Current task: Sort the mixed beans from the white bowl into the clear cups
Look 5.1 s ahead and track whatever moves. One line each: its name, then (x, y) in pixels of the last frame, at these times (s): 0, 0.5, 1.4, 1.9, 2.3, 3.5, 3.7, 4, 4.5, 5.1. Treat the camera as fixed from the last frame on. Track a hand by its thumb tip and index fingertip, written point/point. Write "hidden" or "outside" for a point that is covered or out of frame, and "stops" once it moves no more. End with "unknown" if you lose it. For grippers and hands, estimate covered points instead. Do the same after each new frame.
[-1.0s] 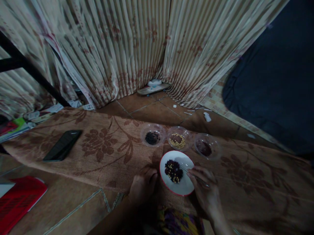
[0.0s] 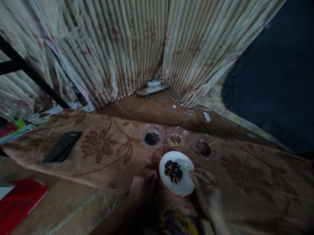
clear plastic spoon: (194, 175) (223, 173) (201, 179) (197, 180) (197, 179) (198, 177) (207, 176) (231, 164) (214, 180) (199, 180)
right hand: (191, 175)/(189, 174) (216, 168)/(214, 168) (199, 181)/(196, 179) (194, 181)/(193, 180) (195, 181)/(193, 180) (195, 179)/(194, 178) (204, 177)/(202, 175) (227, 162)/(225, 162) (209, 180)/(208, 178) (197, 182)/(195, 179)

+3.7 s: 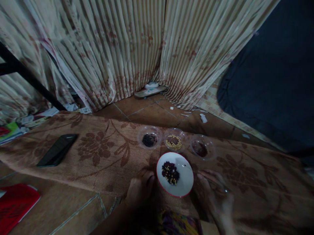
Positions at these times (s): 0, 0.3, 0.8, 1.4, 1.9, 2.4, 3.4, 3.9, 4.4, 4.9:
clear plastic spoon: (203, 177) (227, 165) (210, 181) (196, 181) (196, 180) (196, 180) (218, 175) (215, 171) (192, 177) (191, 176)
right hand: (201, 177)/(199, 176) (222, 163)/(221, 163) (206, 180)/(205, 179) (194, 183)/(192, 180) (193, 182)/(191, 181) (193, 182)/(191, 181) (213, 173)/(212, 173) (209, 170)/(208, 168) (189, 178)/(187, 176) (189, 177)/(187, 176)

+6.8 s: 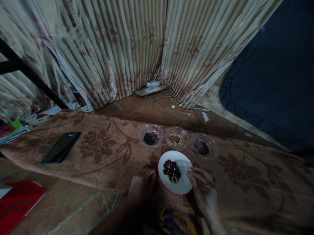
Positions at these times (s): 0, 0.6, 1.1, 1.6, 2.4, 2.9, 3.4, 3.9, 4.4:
clear plastic spoon: (192, 174) (226, 169) (208, 174) (193, 176) (210, 172) (223, 169) (193, 176) (192, 175) (195, 175)
right hand: (189, 176)/(187, 174) (219, 164)/(218, 164) (205, 173)/(204, 172) (191, 177)/(189, 175) unknown

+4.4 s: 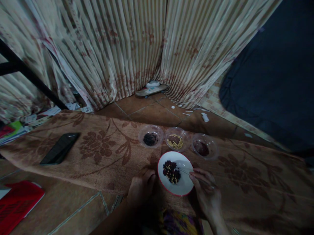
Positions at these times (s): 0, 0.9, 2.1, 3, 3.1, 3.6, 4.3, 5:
right hand: (192, 177)/(190, 177) (194, 172)/(192, 169) (190, 174)/(188, 170) (187, 176)/(185, 173) (187, 176)/(185, 173) (187, 176)/(184, 174) (187, 176)/(185, 173) (188, 175)/(187, 173)

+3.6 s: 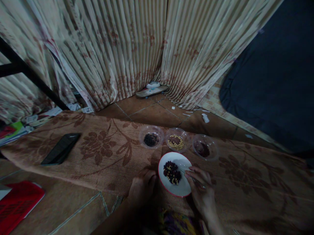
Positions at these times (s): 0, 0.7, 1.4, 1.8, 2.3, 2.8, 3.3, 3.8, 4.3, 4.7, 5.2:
clear plastic spoon: (190, 175) (190, 174) (192, 175) (197, 175) (231, 164) (194, 176) (192, 175) (192, 176) (194, 176) (231, 162) (202, 178)
right hand: (187, 176)/(185, 174) (188, 176)/(186, 173) (189, 176)/(188, 174) (195, 176)/(193, 174) (228, 160)/(227, 160) (191, 178)/(190, 176) (190, 177)/(188, 174) (190, 177)/(188, 175) (191, 177)/(189, 175) (227, 161)/(226, 161) (200, 178)/(198, 176)

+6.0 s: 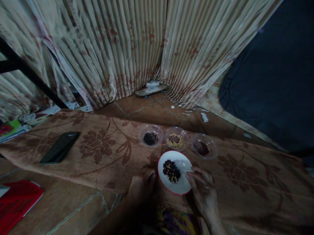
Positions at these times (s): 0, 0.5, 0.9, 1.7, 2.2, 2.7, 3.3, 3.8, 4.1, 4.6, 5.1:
clear plastic spoon: (191, 176) (192, 175) (191, 176) (193, 176) (233, 159) (192, 172) (188, 171) (187, 171) (192, 170) (226, 161) (190, 172)
right hand: (188, 178)/(187, 175) (190, 177)/(188, 175) (188, 178)/(186, 175) (191, 178)/(189, 176) (228, 155)/(228, 154) (189, 173)/(186, 170) (185, 172)/(183, 170) (184, 172)/(182, 170) (188, 172)/(186, 170) (222, 158)/(221, 157) (187, 173)/(185, 171)

